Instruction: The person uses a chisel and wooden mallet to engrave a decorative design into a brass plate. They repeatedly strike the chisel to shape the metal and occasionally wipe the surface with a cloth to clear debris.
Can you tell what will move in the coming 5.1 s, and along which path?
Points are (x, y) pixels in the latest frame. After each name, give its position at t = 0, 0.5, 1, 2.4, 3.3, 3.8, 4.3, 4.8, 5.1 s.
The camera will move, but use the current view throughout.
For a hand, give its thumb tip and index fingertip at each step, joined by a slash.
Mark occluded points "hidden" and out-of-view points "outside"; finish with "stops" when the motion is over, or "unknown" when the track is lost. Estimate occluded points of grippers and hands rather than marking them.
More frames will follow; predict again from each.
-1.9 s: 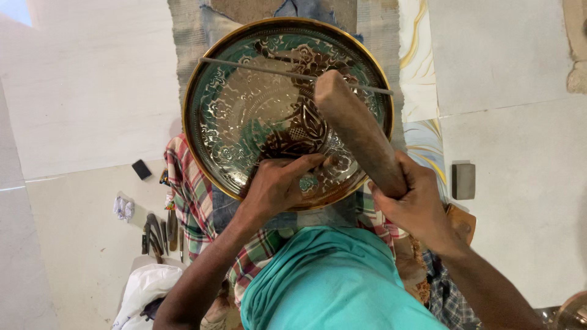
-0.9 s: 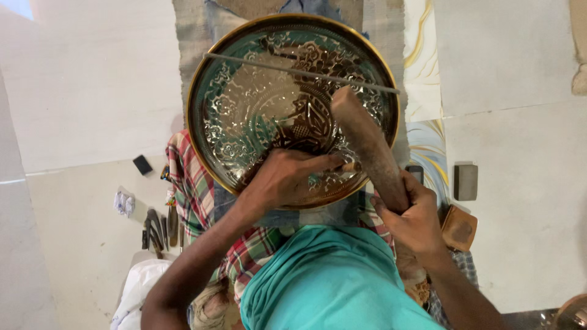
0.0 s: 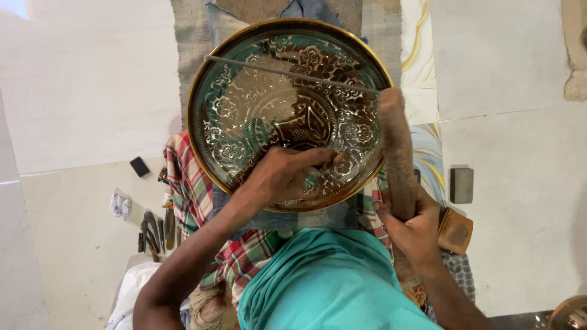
wooden mallet stick: (398, 156) (401, 184) (380, 173) (392, 181) (382, 181) (379, 179) (414, 193) (423, 208) (409, 196)
small metal engraving chisel: (336, 160) (350, 176) (352, 177) (352, 181) (351, 183) (350, 182) (355, 183) stops
left hand: (304, 170)/(334, 148) (302, 180)/(349, 165) (303, 181)/(354, 172) (303, 183)/(350, 173) (313, 181)/(355, 177) (304, 182)/(348, 173) (327, 186)/(363, 180) (318, 175)/(368, 187) (321, 174)/(371, 186)
right hand: (379, 202)/(386, 194) (370, 220)/(380, 213) (381, 209)/(389, 200) (374, 211)/(381, 202) (374, 212)/(384, 202) (376, 213)/(384, 204) (369, 224)/(378, 220) (376, 222)/(385, 222) (378, 209)/(384, 209)

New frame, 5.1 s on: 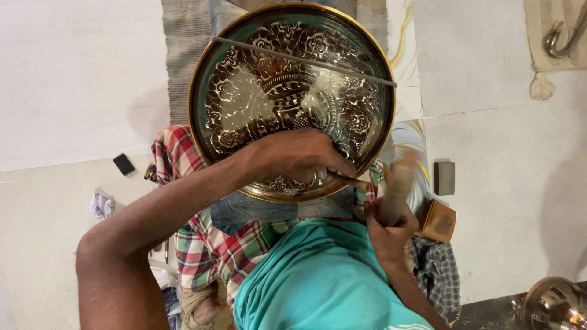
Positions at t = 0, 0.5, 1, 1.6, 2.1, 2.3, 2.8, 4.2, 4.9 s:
wooden mallet stick: (397, 190) (425, 211) (376, 186) (426, 220) (376, 209) (371, 194) (400, 210) (416, 172) (420, 122)
small metal engraving chisel: (349, 180) (347, 181) (346, 181) (344, 185) (344, 186) (341, 186) (342, 190) (265, 131) (236, 107)
left hand: (314, 169)/(364, 178) (313, 173)/(356, 182) (314, 172)/(355, 181) (310, 171)/(353, 181) (314, 172)/(351, 186) (313, 175)/(354, 186) (310, 171)/(346, 187) (274, 139)/(266, 119) (238, 113)/(220, 93)
right hand: (368, 203)/(374, 203) (369, 202)/(378, 203) (357, 206)/(365, 200) (364, 198)/(375, 195) (357, 203)/(362, 199) (356, 205)/(364, 192) (360, 201)/(366, 199) (366, 192)/(374, 188) (366, 157)/(376, 156)

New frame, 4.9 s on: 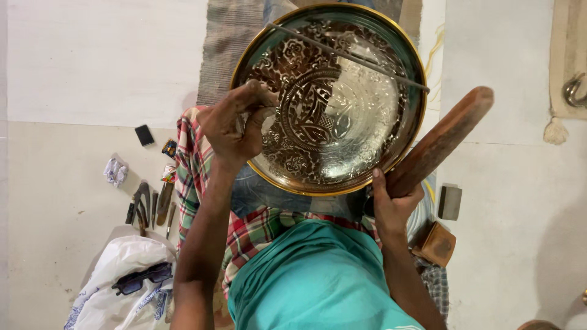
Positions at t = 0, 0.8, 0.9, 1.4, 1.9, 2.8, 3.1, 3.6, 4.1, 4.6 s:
wooden mallet stick: (436, 145) (336, 130) (325, 133) (316, 142) (299, 132) (291, 124) (294, 143) (303, 147) (386, 109) (374, 178)
small metal engraving chisel: (266, 97) (295, 164) (296, 164) (297, 169) (298, 167) (298, 164) (298, 171) (296, 175) (308, 165) (332, 177)
left hand: (266, 103)/(255, 82) (295, 181)/(296, 158) (294, 180)/(296, 158) (297, 180)/(298, 166) (299, 185)/(295, 158) (293, 186)/(297, 162) (296, 185)/(298, 165) (295, 186)/(296, 168) (304, 185)/(312, 159) (300, 193)/(329, 166)
right hand: (378, 170)/(387, 170) (368, 177)/(375, 155) (369, 178)/(370, 150) (380, 163)/(375, 140) (365, 165)/(364, 146) (355, 163)/(350, 144) (363, 163)/(355, 147) (361, 159)/(354, 138) (341, 193)/(340, 161) (372, 223)/(385, 208)

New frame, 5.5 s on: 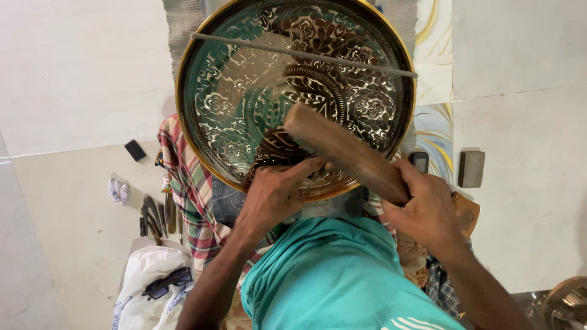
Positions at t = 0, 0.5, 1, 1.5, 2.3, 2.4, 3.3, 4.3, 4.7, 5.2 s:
wooden mallet stick: (349, 154) (366, 144) (369, 152) (424, 143) (319, 176) (332, 157) (323, 93) (308, 98) (304, 115) (311, 86)
small metal engraving chisel: (327, 167) (329, 168) (330, 170) (332, 173) (304, 155) (301, 152) (312, 133) (312, 143) (311, 146) (315, 142)
left hand: (298, 191)/(322, 158) (296, 193)/(323, 160) (296, 197)/(325, 160) (295, 197)/(325, 165) (297, 175)/(303, 151) (300, 172)/(300, 143) (305, 158)/(310, 134) (296, 172)/(309, 139) stops
right hand: (380, 202)/(384, 168) (384, 195)/(387, 170) (382, 204)/(386, 177) (379, 196)/(386, 181) (327, 234)/(327, 212) (333, 217)/(336, 193) (350, 163)/(357, 139) (369, 157)/(372, 130) (374, 160)/(369, 129) (373, 156)/(370, 123)

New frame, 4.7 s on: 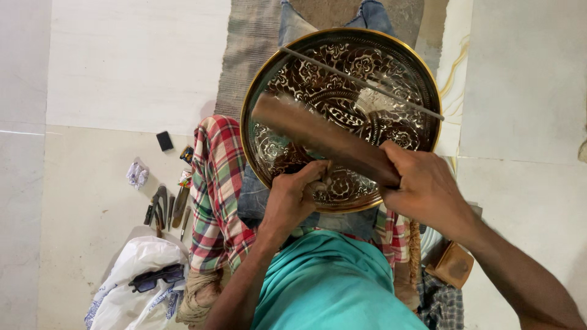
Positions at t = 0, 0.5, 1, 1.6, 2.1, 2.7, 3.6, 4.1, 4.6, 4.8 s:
wooden mallet stick: (328, 140) (340, 117) (327, 150) (325, 146) (334, 116) (323, 129) (353, 163) (404, 191) (497, 213) (459, 148)
small metal engraving chisel: (327, 170) (332, 167) (325, 176) (328, 176) (328, 173) (324, 170) (291, 160) (292, 165) (304, 165) (314, 159)
left hand: (308, 188)/(328, 162) (308, 191)/(329, 166) (308, 191)/(328, 162) (309, 192)/(329, 166) (309, 197)/(327, 166) (309, 195)/(318, 170) (305, 178)/(302, 165) (308, 177)/(300, 156) (317, 180)/(311, 155) (325, 171)/(322, 144)
right hand: (385, 192)/(384, 163) (385, 188)/(387, 159) (387, 192)/(387, 165) (383, 189)/(384, 168) (383, 180)/(384, 156) (380, 183)/(377, 157) (345, 322)/(337, 281) outside outside/(405, 297) (406, 243)/(410, 213)

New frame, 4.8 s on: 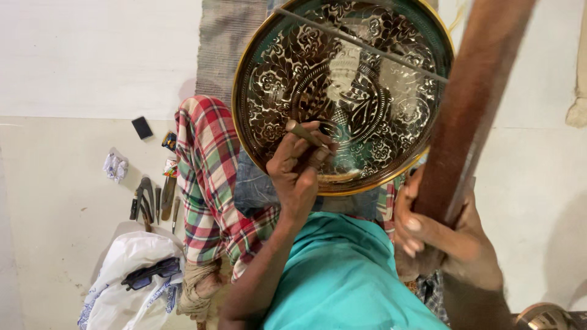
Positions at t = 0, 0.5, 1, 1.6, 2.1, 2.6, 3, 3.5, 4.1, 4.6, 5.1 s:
wooden mallet stick: (468, 119) (329, 110) (309, 69) (324, 127) (299, 117) (325, 128) (323, 128) (315, 110) (328, 61) (362, 127) (337, 95)
small metal engraving chisel: (309, 138) (313, 142) (305, 141) (305, 153) (306, 151) (308, 148) (309, 146) (310, 142) (295, 136) (332, 138) (332, 134)
left hand: (322, 151)/(317, 122) (305, 154)/(314, 134) (297, 158)/(305, 135) (300, 158)/(305, 137) (300, 162)/(307, 144) (302, 159)/(311, 142) (304, 165)/(313, 138) (304, 162)/(309, 131) (307, 154)/(305, 126) (306, 157)/(331, 129) (308, 152)/(328, 127)
right hand: (414, 221)/(415, 190) (396, 176)/(395, 147) (383, 156)/(386, 123) (406, 158)/(402, 122) (398, 165)/(395, 131) (403, 164)/(402, 124) (416, 161)/(413, 134) (407, 162)/(412, 125) (369, 151)/(382, 126) (380, 195)/(394, 172) (395, 163)/(402, 136)

